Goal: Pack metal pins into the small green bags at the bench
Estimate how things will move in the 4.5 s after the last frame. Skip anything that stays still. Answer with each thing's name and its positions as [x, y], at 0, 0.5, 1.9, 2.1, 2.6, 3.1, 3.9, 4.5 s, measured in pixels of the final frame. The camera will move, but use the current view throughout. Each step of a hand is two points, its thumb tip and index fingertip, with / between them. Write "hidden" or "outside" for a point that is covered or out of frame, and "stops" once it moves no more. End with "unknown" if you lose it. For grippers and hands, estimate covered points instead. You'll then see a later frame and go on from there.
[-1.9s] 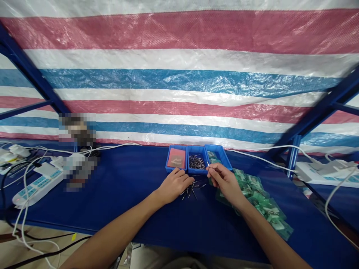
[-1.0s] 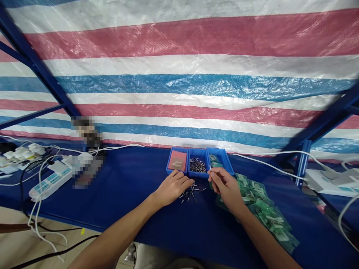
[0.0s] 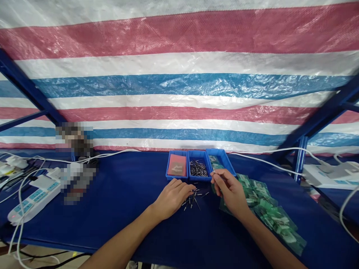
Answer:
right hand: [215, 174]/[211, 175] [218, 174]/[216, 173] [216, 175]/[213, 177] [216, 174]/[214, 175] [212, 179]/[215, 178] [217, 175]/[213, 177] [218, 173]/[215, 177] [210, 178]/[212, 186]

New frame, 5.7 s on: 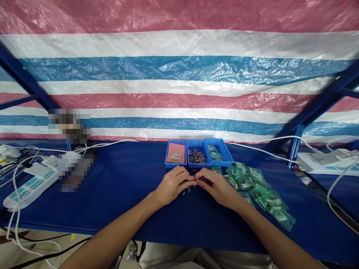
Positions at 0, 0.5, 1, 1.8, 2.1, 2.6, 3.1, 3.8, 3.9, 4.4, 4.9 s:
left hand: [196, 184]/[194, 181] [193, 179]/[196, 176] [193, 179]/[196, 177] [192, 177]/[193, 176] stops
right hand: [198, 180]/[196, 184] [199, 177]/[196, 182] [198, 180]/[194, 181] [196, 179]/[192, 180] [198, 175]/[195, 182] [197, 172]/[194, 180] [196, 173]/[193, 175] stops

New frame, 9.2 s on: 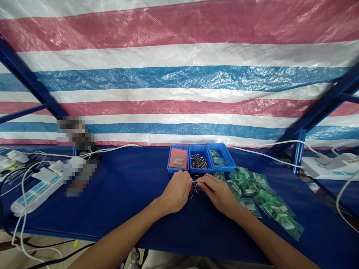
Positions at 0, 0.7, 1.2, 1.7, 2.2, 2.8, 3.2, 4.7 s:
small metal pin: [195, 182] [195, 181] [199, 175] [203, 173] [206, 172] [209, 170] stops
left hand: [191, 179]/[190, 188] [192, 180]/[190, 187] [192, 178]/[190, 185] [191, 178]/[192, 178] [189, 177]/[191, 178] [191, 179]/[190, 181] [191, 179]/[190, 182] [194, 185]/[193, 187]
right hand: [200, 183]/[194, 184] [200, 183]/[194, 183] [203, 176]/[201, 180] [206, 172]/[206, 174] [209, 170]/[209, 175] [211, 168]/[213, 176] [210, 168]/[211, 176] [211, 169]/[210, 174]

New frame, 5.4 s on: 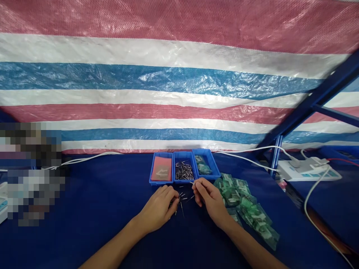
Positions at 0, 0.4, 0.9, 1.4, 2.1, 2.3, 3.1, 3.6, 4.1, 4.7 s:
right hand: [197, 182]/[193, 189] [199, 181]/[195, 182] [195, 185]/[196, 185] [196, 184]/[193, 185] [197, 184]/[195, 182] [195, 185]/[194, 183] [194, 186]/[191, 186] stops

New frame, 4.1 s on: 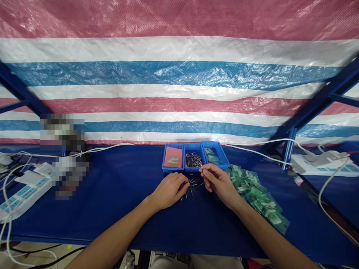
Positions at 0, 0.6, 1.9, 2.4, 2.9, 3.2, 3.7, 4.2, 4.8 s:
left hand: [188, 185]/[187, 186] [188, 185]/[187, 186] [188, 185]/[187, 186] [188, 184]/[185, 187] [188, 184]/[183, 189] [188, 185]/[182, 190] [189, 185]/[181, 191] stops

